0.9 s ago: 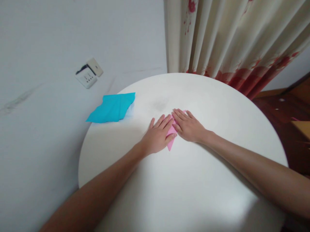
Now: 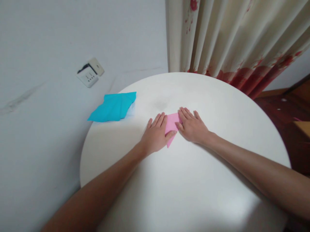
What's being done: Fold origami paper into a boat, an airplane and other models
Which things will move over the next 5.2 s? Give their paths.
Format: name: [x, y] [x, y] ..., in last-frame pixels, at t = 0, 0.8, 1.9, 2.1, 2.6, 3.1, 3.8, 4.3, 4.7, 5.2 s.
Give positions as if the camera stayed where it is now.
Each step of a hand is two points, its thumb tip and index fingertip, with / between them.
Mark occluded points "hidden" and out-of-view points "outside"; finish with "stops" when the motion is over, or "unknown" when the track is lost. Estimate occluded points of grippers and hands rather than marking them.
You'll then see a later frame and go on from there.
pink origami paper: [170, 125] [172, 125] [170, 126] [173, 125] [174, 125] [172, 124] [170, 122] [171, 118] stops
left hand: [174, 131]/[167, 116] [174, 130]/[171, 118] [170, 127]/[166, 116] [174, 130]/[174, 119] [175, 132]/[176, 120] [173, 131]/[171, 118] [171, 128]/[164, 115] [171, 128]/[165, 114] [166, 124]/[164, 114] [165, 122]/[165, 113]
right hand: [177, 123]/[179, 110] [177, 123]/[178, 110] [176, 123]/[175, 113] [176, 123]/[175, 113] [176, 124]/[173, 114] [176, 123]/[175, 113] [179, 121]/[179, 110] [181, 117]/[181, 109] [181, 118]/[179, 111] [182, 117]/[178, 114]

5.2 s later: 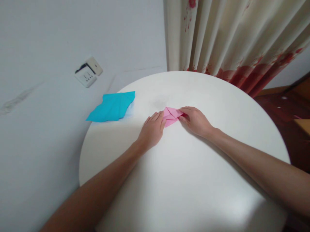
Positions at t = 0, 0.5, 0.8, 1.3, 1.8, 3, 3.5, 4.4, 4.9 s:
pink origami paper: [171, 117] [172, 118] [172, 119] [173, 118] [172, 118] [167, 113] [173, 118] [172, 126] [171, 126]
left hand: [164, 121]/[164, 112] [163, 122]/[164, 112] [163, 121]/[164, 112] [163, 117]/[163, 110] [161, 117]/[161, 109] [162, 110]/[169, 108] [167, 117]/[167, 109] [173, 131]/[172, 116] [167, 126]/[169, 115]
right hand: [181, 116]/[177, 113] [183, 116]/[177, 115] [182, 115]/[176, 115] [181, 111]/[175, 106] [181, 114]/[175, 106] [169, 128]/[162, 114] [179, 113]/[180, 107] [175, 123]/[172, 114] [173, 126]/[170, 114]

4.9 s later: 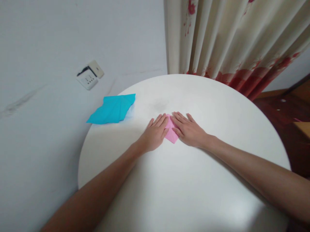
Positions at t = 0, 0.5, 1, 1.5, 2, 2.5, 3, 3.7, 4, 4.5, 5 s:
left hand: [167, 129]/[169, 118] [168, 130]/[168, 118] [166, 129]/[170, 118] [164, 128]/[165, 117] [168, 129]/[170, 118] [162, 125]/[162, 115] [170, 129]/[172, 118] [170, 130]/[171, 118] [170, 130]/[171, 118] stops
right hand: [173, 128]/[171, 117] [171, 133]/[168, 119] [171, 134]/[169, 119] [171, 135]/[169, 120] [169, 138]/[168, 121] [170, 138]/[169, 121] [169, 138]/[169, 120] [178, 122]/[177, 109] [173, 133]/[177, 118] [183, 120]/[180, 108] [171, 133]/[170, 119]

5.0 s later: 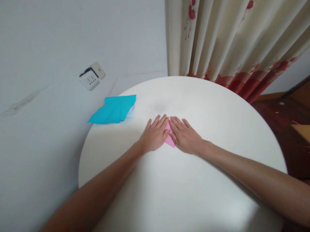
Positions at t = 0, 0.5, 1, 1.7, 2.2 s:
pink origami paper: [169, 132] [168, 132] [170, 132] [172, 129] [175, 129]
left hand: [168, 130]/[169, 118] [156, 122]/[157, 113] [167, 129]/[168, 119] [166, 126]/[171, 117] [172, 133]/[179, 127]

